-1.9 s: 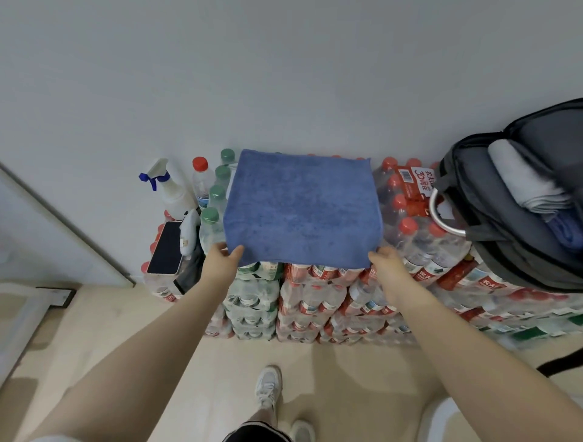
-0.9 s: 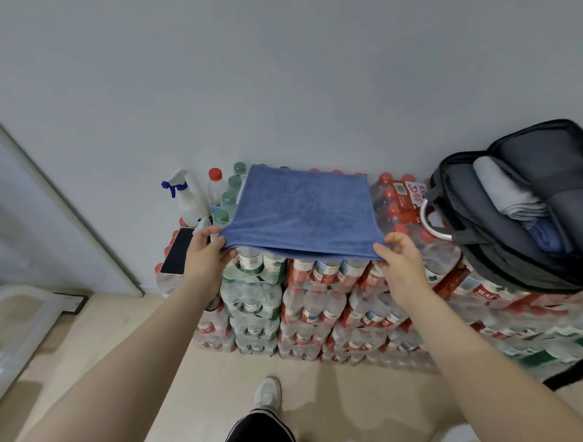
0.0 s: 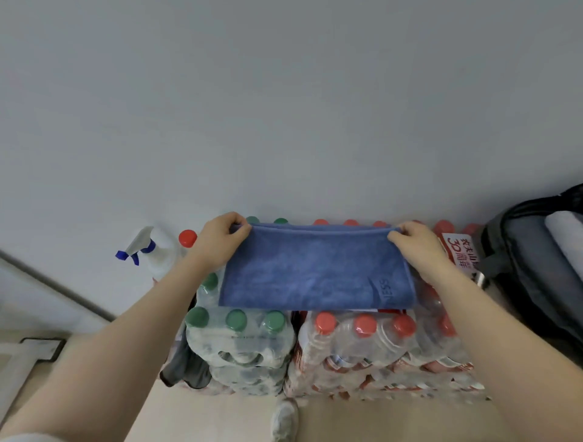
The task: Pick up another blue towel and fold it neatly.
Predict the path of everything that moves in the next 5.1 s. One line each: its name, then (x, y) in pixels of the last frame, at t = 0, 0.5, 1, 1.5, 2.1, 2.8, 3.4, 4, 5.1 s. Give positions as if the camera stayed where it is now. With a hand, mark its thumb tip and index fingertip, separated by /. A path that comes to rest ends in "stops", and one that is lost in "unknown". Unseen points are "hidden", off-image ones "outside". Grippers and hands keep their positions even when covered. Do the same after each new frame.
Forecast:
blue towel: (316, 268) (315, 262) (315, 262) (310, 260) (342, 263) (328, 265) (367, 263) (367, 266) (529, 269)
left hand: (246, 224)/(248, 230) (246, 213)/(244, 208) (296, 249)/(283, 219) (360, 277)/(351, 232) (343, 242)/(327, 218) (294, 247)/(282, 239) (368, 220)/(347, 196) (371, 294)/(383, 232) (514, 293)/(570, 255)
right hand: (391, 233)/(388, 241) (383, 226)/(390, 229) (356, 244)/(366, 221) (385, 258)/(388, 263) (361, 240)/(366, 239) (332, 257)/(343, 224) (382, 220)/(373, 237) (378, 275)/(392, 240) (541, 257)/(526, 262)

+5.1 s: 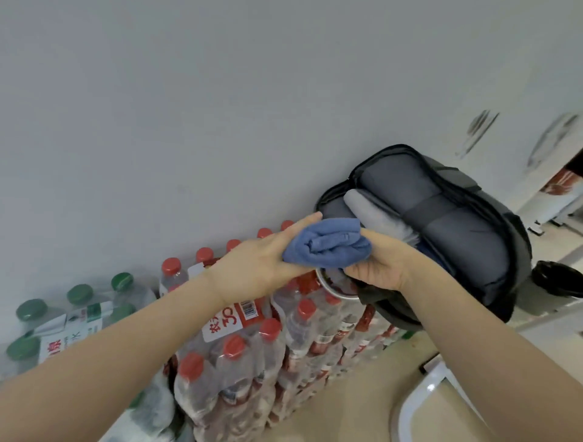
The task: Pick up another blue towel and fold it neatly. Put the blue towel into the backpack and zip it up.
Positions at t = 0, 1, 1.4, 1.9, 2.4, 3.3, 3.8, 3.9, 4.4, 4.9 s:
blue towel: (327, 243) (425, 247) (417, 243) (410, 232) (410, 235) hidden hidden hidden hidden hidden
gray backpack: (428, 232) (487, 239) (486, 236) (475, 229) (457, 231) (424, 212) (448, 238) (454, 241) (471, 249) (466, 254)
left hand: (320, 267)/(338, 225) (422, 247)/(409, 215) (444, 270)/(425, 241) (430, 246)/(419, 216) (395, 215)/(387, 198) (350, 252)/(355, 245) (438, 329)/(457, 282) (435, 331)/(444, 296) (388, 342)/(404, 311) (387, 320)/(402, 314)
right hand: (336, 230)/(327, 238) (478, 208)/(461, 182) (473, 212)/(460, 184) (457, 215)/(452, 187) (472, 205)/(496, 178) (408, 264)/(407, 250) (439, 323)/(431, 320) (473, 312)/(466, 317) (477, 305)/(476, 313) (415, 313)/(419, 329)

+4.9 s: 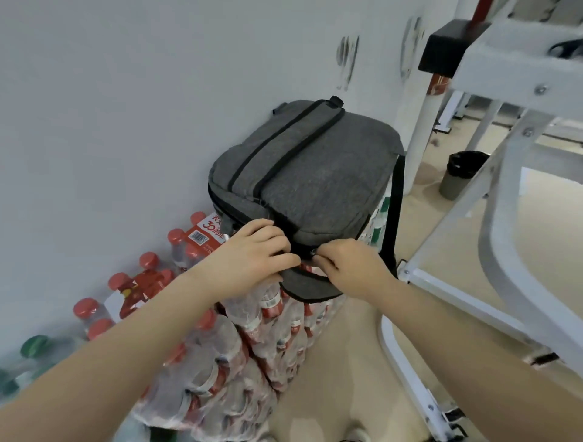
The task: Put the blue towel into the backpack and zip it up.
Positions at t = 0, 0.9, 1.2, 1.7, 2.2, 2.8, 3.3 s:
gray backpack: (307, 185) (296, 176) (303, 178) (313, 179) (298, 178) (288, 176) (302, 180)
left hand: (284, 267)/(296, 256) (308, 248)/(300, 256) (319, 242)/(308, 246) (249, 238)/(248, 248) (197, 189)/(195, 198) (220, 186)/(220, 202) (221, 193)/(204, 205)
right hand: (312, 250)/(324, 261) (326, 238)/(325, 225) (315, 223)/(319, 226) (317, 230)/(323, 232) (234, 182)/(244, 187) (196, 181)/(208, 179) (228, 141)/(234, 141)

